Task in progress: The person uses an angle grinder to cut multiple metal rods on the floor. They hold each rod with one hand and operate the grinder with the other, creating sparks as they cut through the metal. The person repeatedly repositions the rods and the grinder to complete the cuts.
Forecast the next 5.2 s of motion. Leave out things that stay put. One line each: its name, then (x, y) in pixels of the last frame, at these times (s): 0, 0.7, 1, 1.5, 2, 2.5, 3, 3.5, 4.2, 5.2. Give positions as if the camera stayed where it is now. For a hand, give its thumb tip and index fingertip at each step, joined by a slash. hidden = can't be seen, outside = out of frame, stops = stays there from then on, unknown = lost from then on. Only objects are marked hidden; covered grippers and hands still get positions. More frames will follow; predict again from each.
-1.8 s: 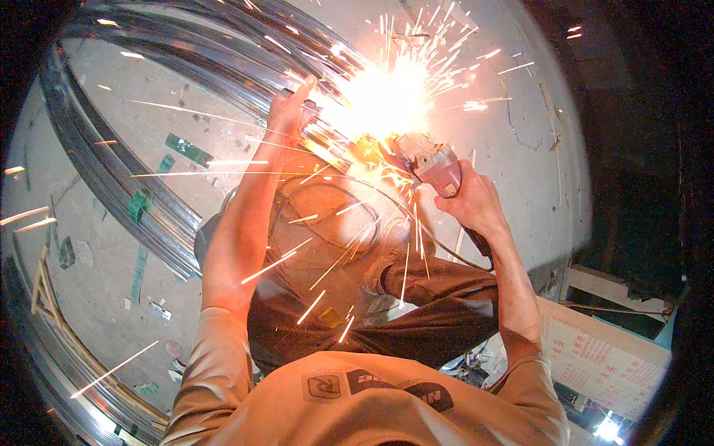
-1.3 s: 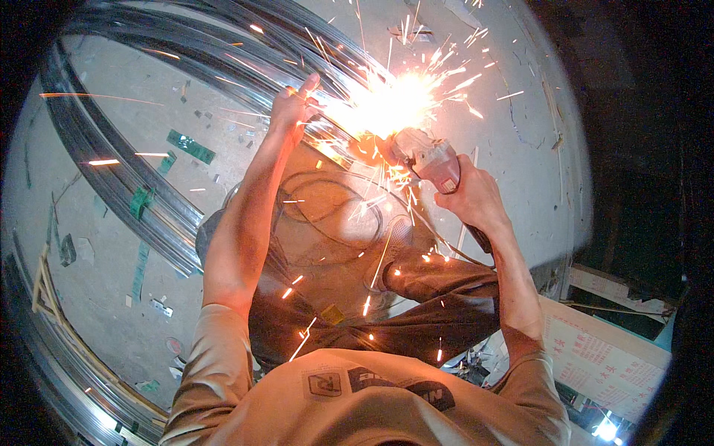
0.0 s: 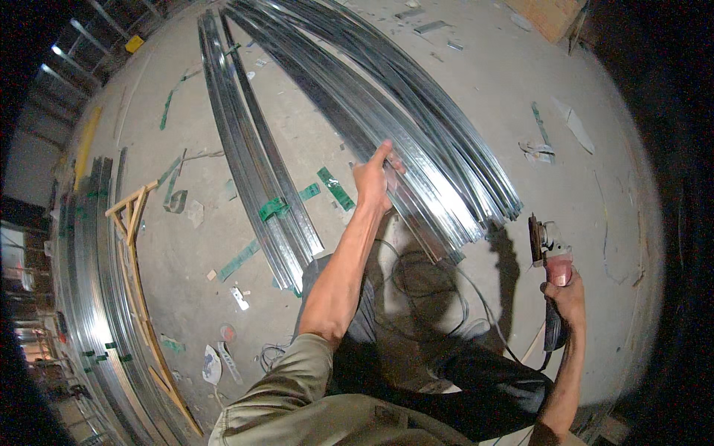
red and black angle grinder: (557, 268) (580, 259) (581, 261) (576, 262) (568, 263) (564, 260) (536, 282) (528, 283) (523, 282) (523, 278)
long galvanized metal channel: (340, 117) (386, 129) (363, 147) (363, 147) (363, 147) (363, 147) hidden hidden hidden hidden
long galvanized metal channel: (262, 128) (262, 128) (262, 128) (280, 174) (283, 161) (306, 130) (386, 137) (405, 152) (410, 163) (409, 168)
left hand: (389, 144)/(391, 149) (452, 186)/(440, 173) (427, 188)/(415, 178) (314, 242)/(308, 242) (334, 230)/(320, 227) (345, 160)/(352, 158) (412, 158)/(419, 159) (437, 173)/(437, 177) (446, 174)/(450, 183) (447, 180)/(452, 182)
right hand: (545, 287)/(555, 275) (576, 265)/(569, 266) (577, 266)/(569, 266) (569, 268)/(564, 268) (565, 268)/(559, 270) (557, 269)/(554, 269) (525, 302)/(541, 277) (522, 310)/(542, 284) (517, 308)/(536, 284) (518, 304)/(537, 281)

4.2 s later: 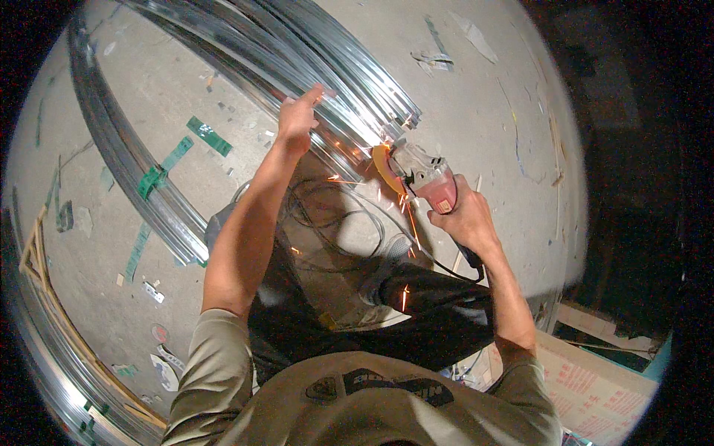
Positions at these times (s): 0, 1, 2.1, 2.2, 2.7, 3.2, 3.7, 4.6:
long galvanized metal channel: (257, 67) (258, 71) (253, 76) (254, 74) (256, 59) (276, 70) stops
left hand: (322, 84)/(328, 93) (324, 90)/(330, 92) (322, 94)/(326, 98) (322, 93)/(325, 97) (303, 76)/(317, 81) (334, 83)/(337, 104) (339, 85)/(343, 104) (343, 89)/(341, 97)

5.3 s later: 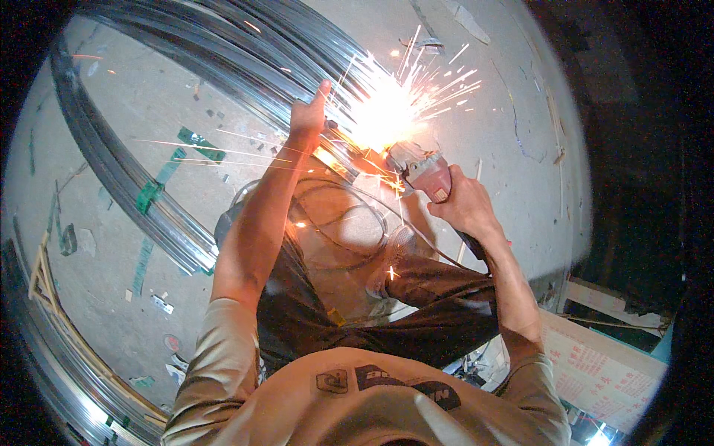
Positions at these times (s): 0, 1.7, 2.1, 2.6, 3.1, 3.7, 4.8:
red and black angle grinder: (432, 177) (466, 123) (487, 125) (497, 134) (498, 136) (484, 131) (450, 177)
long galvanized metal channel: (259, 74) (175, 64) (161, 82) (196, 62) (213, 78) (213, 78) hidden
long galvanized metal channel: hidden hidden hidden hidden (121, 181) (112, 168) (218, 64)
left hand: (327, 81)/(324, 89) (240, 73)/(244, 76) (207, 88)/(210, 89) (283, 73)/(273, 76) (244, 126)/(234, 123) (174, 224)/(172, 226) (271, 79)/(282, 80)
right hand: (434, 206)/(451, 181) (457, 143)/(460, 139) (484, 133)/(475, 137) (498, 142)/(481, 142) (503, 144)/(487, 138) (481, 141)/(469, 139) (442, 200)/(454, 174)

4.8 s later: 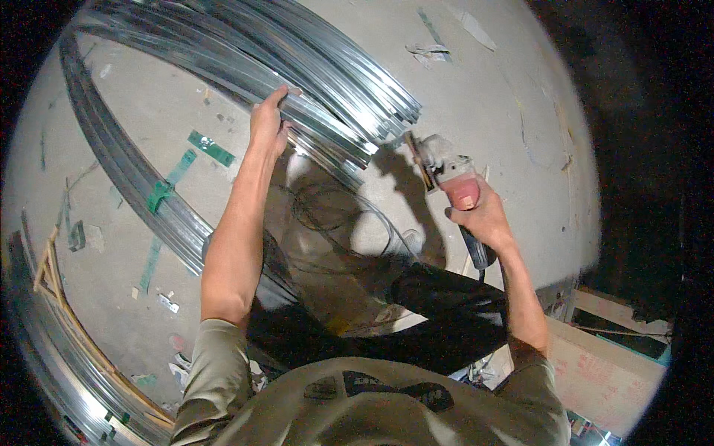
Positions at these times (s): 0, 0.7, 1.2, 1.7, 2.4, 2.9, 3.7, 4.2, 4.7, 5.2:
red and black angle grinder: (460, 187) (441, 192) (440, 190) (438, 185) (439, 186) (440, 184) (448, 189) stops
long galvanized metal channel: (229, 72) (235, 74) (232, 76) (232, 75) (234, 80) (236, 74) (255, 75) (255, 78) (259, 78) (262, 80)
left hand: (281, 88)/(292, 89) (290, 86)/(299, 89) (290, 89)/(299, 92) (288, 90)/(297, 91) (294, 92)/(299, 90) (294, 88)/(302, 93) (312, 81)/(315, 96) (318, 83)/(317, 92) (322, 84)/(319, 93) (325, 85)/(322, 100)

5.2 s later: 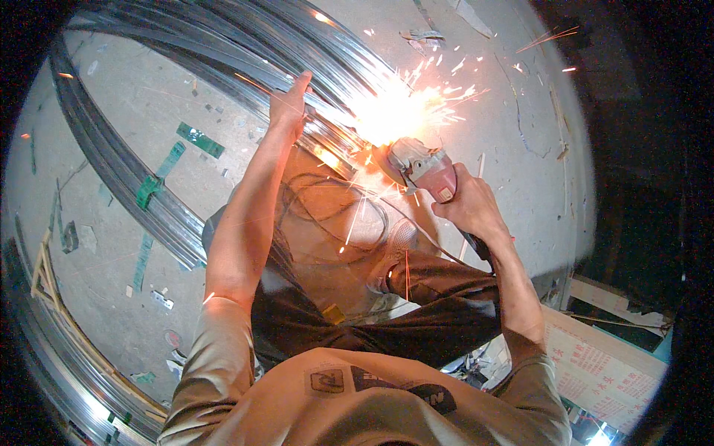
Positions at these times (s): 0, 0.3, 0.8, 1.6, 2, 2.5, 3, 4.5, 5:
red and black angle grinder: (437, 177) (436, 177) (437, 178) (463, 165) (437, 130) (454, 120) (485, 133) (453, 127) (453, 116)
long galvanized metal channel: (242, 67) (245, 66) (250, 68) (149, 61) (99, 80) (118, 54) (192, 27) (141, 72) (141, 72)
metal channels with green strap: (107, 154) (107, 154) (107, 154) (107, 154) (107, 154) (107, 154) (107, 154) (120, 171) (115, 162)
left hand: (309, 71)/(306, 86) (311, 72)/(308, 88) (314, 72)/(309, 88) (235, 67)/(237, 72) (193, 72)/(192, 77) (212, 61)/(209, 62) (299, 60)/(283, 55) (168, 237)/(163, 243) (147, 233)/(148, 244)
right hand: (438, 205)/(455, 179) (439, 207)/(454, 178) (439, 207)/(455, 180) (463, 193)/(472, 170) (439, 157)/(446, 136) (445, 138)/(448, 132) (481, 141)/(474, 143) (453, 139)/(449, 141) (451, 127)/(444, 133)

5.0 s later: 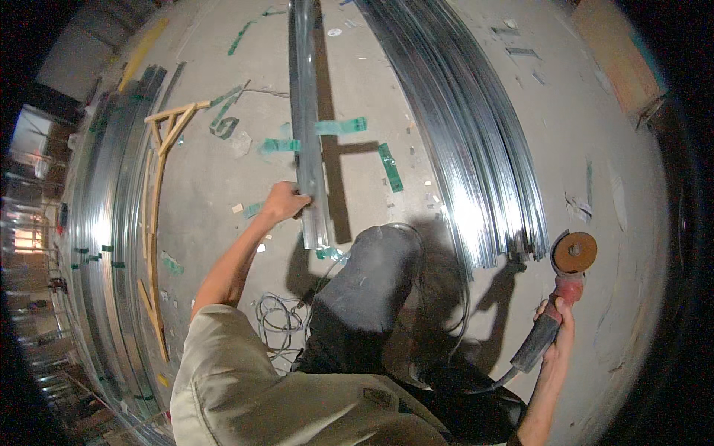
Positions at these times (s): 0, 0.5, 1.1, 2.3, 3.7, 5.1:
red and black angle grinder: (567, 290) (564, 293) (564, 290) (564, 284) (532, 323) (517, 339)
long galvanized metal channel: (305, 117) (305, 108) (298, 98) (327, 103) stops
metal channels with green strap: (315, 125) (318, 120) (333, 107) (333, 107) (333, 107) (343, 129)
left hand: (309, 198)/(300, 205) (304, 174)/(308, 179) (289, 159)/(291, 167) (500, 281)/(497, 286) (498, 332)/(496, 316) (375, 199)/(364, 194)
right hand: (561, 297)/(554, 299) (557, 300)/(551, 301) (558, 296)/(551, 297) (555, 284)/(548, 283) (531, 318)/(523, 316) (507, 334)/(500, 343)

